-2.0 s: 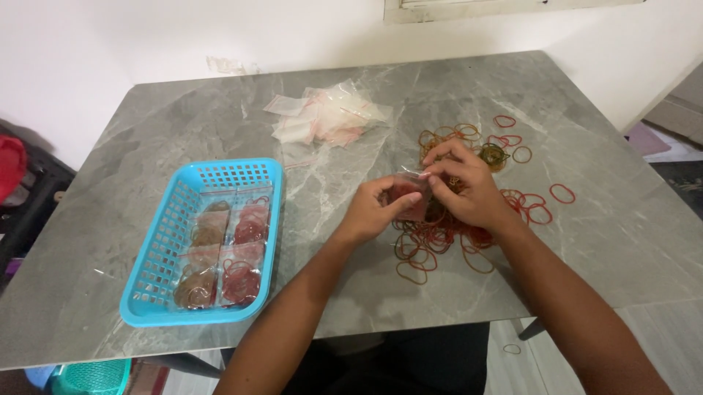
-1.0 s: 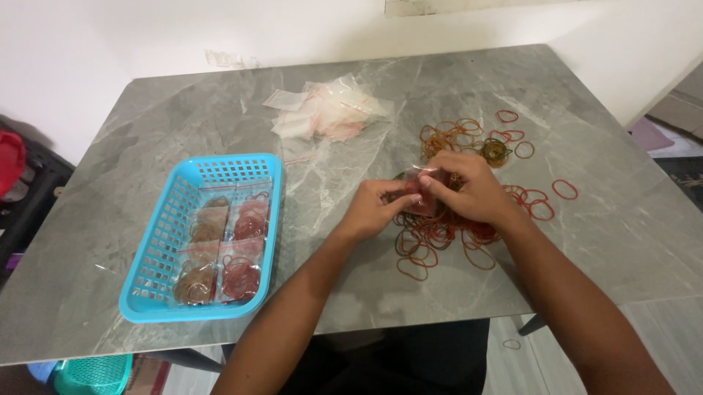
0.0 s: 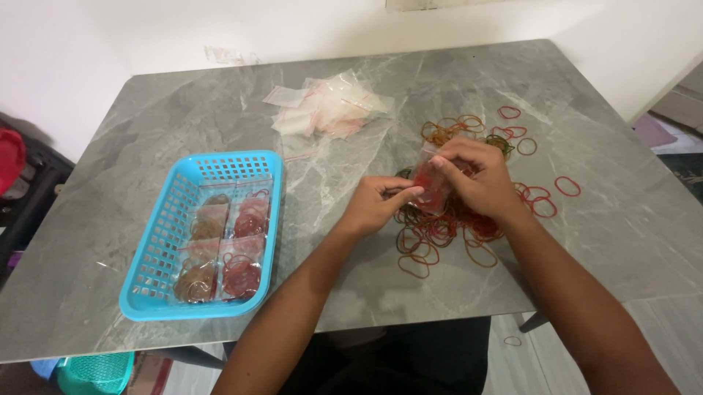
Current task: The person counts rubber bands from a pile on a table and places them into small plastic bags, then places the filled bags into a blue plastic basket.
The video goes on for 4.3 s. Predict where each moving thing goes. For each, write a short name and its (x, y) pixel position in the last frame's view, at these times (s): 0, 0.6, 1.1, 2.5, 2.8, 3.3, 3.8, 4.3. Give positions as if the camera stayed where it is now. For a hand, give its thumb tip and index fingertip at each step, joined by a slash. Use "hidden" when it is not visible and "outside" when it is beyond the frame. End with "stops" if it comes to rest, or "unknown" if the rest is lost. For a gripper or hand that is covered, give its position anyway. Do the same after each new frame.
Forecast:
small zip bag of red rubber bands: (429, 184) (425, 192) (421, 195) (414, 195) stops
left hand: (422, 188)/(423, 184) (420, 187)/(418, 182) (428, 198)/(425, 183) (431, 216)/(427, 203) (429, 218)/(426, 210) (430, 218)/(426, 210) (435, 208)/(433, 195) (412, 176)/(411, 168)
right hand: (433, 158)/(434, 165) (424, 168)/(423, 171) (425, 171)/(421, 173) (423, 176)/(421, 180) stops

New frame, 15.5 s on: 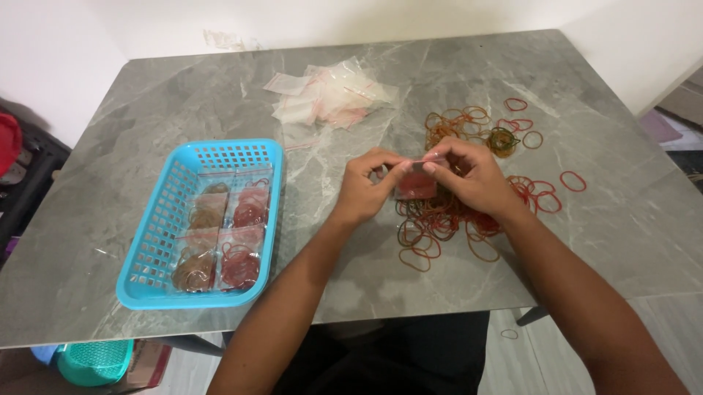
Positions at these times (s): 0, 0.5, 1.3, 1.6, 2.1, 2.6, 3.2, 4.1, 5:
small zip bag of red rubber bands: (415, 181) (405, 178) (409, 185) (401, 184) (330, 216) (219, 215) (198, 196) (202, 194) (210, 195)
left hand: (410, 165)/(412, 160) (387, 153)/(389, 153) (399, 161)/(398, 162) (391, 152)/(390, 152) (310, 198)/(307, 187) (208, 210)/(199, 195) (189, 208)/(181, 185) (227, 232)/(210, 192) (363, 190)/(346, 166)
right hand: (424, 167)/(425, 161) (418, 160)/(412, 159) (412, 166)/(407, 173) (405, 158)/(399, 165) (334, 182)/(336, 193) (239, 185)/(233, 187) (217, 169)/(214, 170) (233, 205)/(202, 187) (361, 175)/(349, 156)

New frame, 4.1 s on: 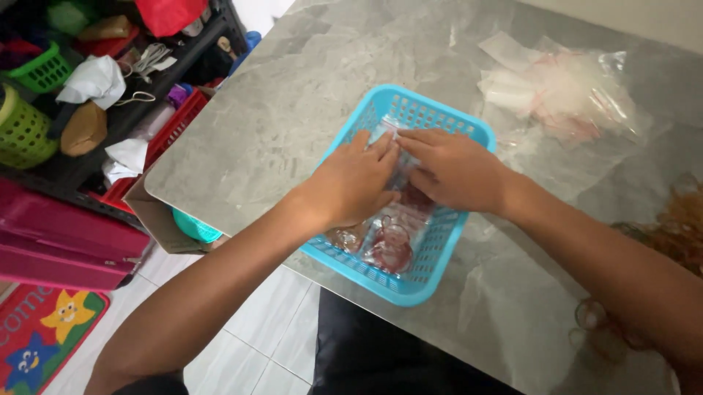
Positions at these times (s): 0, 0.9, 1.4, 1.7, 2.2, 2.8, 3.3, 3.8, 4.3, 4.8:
small zip bag of red rubber bands: (389, 148) (402, 157) stops
empty clear zip bag: (515, 130) (515, 130) (513, 127) (515, 131) (611, 213) (662, 262) (655, 265) (649, 262) (641, 262) (653, 263)
left hand: (392, 200)/(394, 148) (560, 227)/(554, 189) (516, 165)/(508, 138) (514, 166)/(515, 152) (599, 216)/(595, 205) (647, 251)/(641, 251) (638, 250)/(640, 249) (627, 250)/(634, 250) (615, 269)/(649, 248) (627, 266)/(649, 240)
right hand: (411, 174)/(392, 140) (579, 215)/(574, 183) (525, 154)/(509, 136) (518, 150)/(518, 149) (611, 219)/(614, 216) (651, 253)/(642, 253) (654, 248)/(650, 246) (632, 255)/(638, 255) (655, 246)/(657, 248) (660, 248)/(662, 252)

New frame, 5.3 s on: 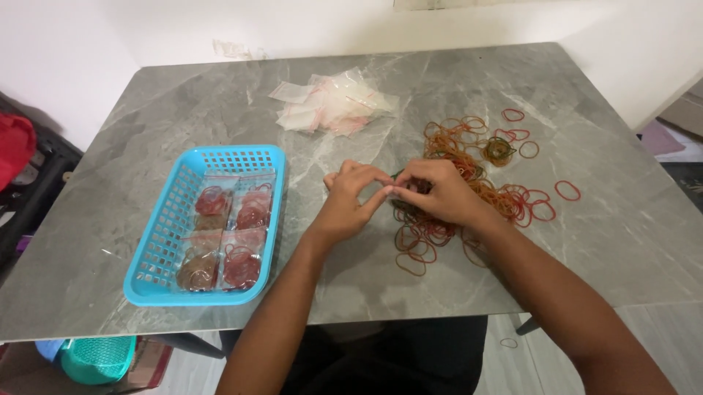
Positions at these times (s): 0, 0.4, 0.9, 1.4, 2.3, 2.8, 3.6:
empty clear zip bag: (397, 192) (399, 205) (398, 200) (399, 174) (402, 191) (390, 193) (383, 192)
left hand: (390, 190)/(393, 185) (396, 193)/(390, 194) (406, 204)/(396, 196) (389, 180)/(371, 150) (405, 209)/(399, 159) (406, 203)/(400, 167) (399, 203)/(392, 167)
right hand: (394, 188)/(397, 187) (395, 200)/(400, 191) (398, 193)/(401, 193) (411, 168)/(413, 170) (401, 178)/(402, 180) (401, 187)/(401, 180) (390, 199)/(393, 200)

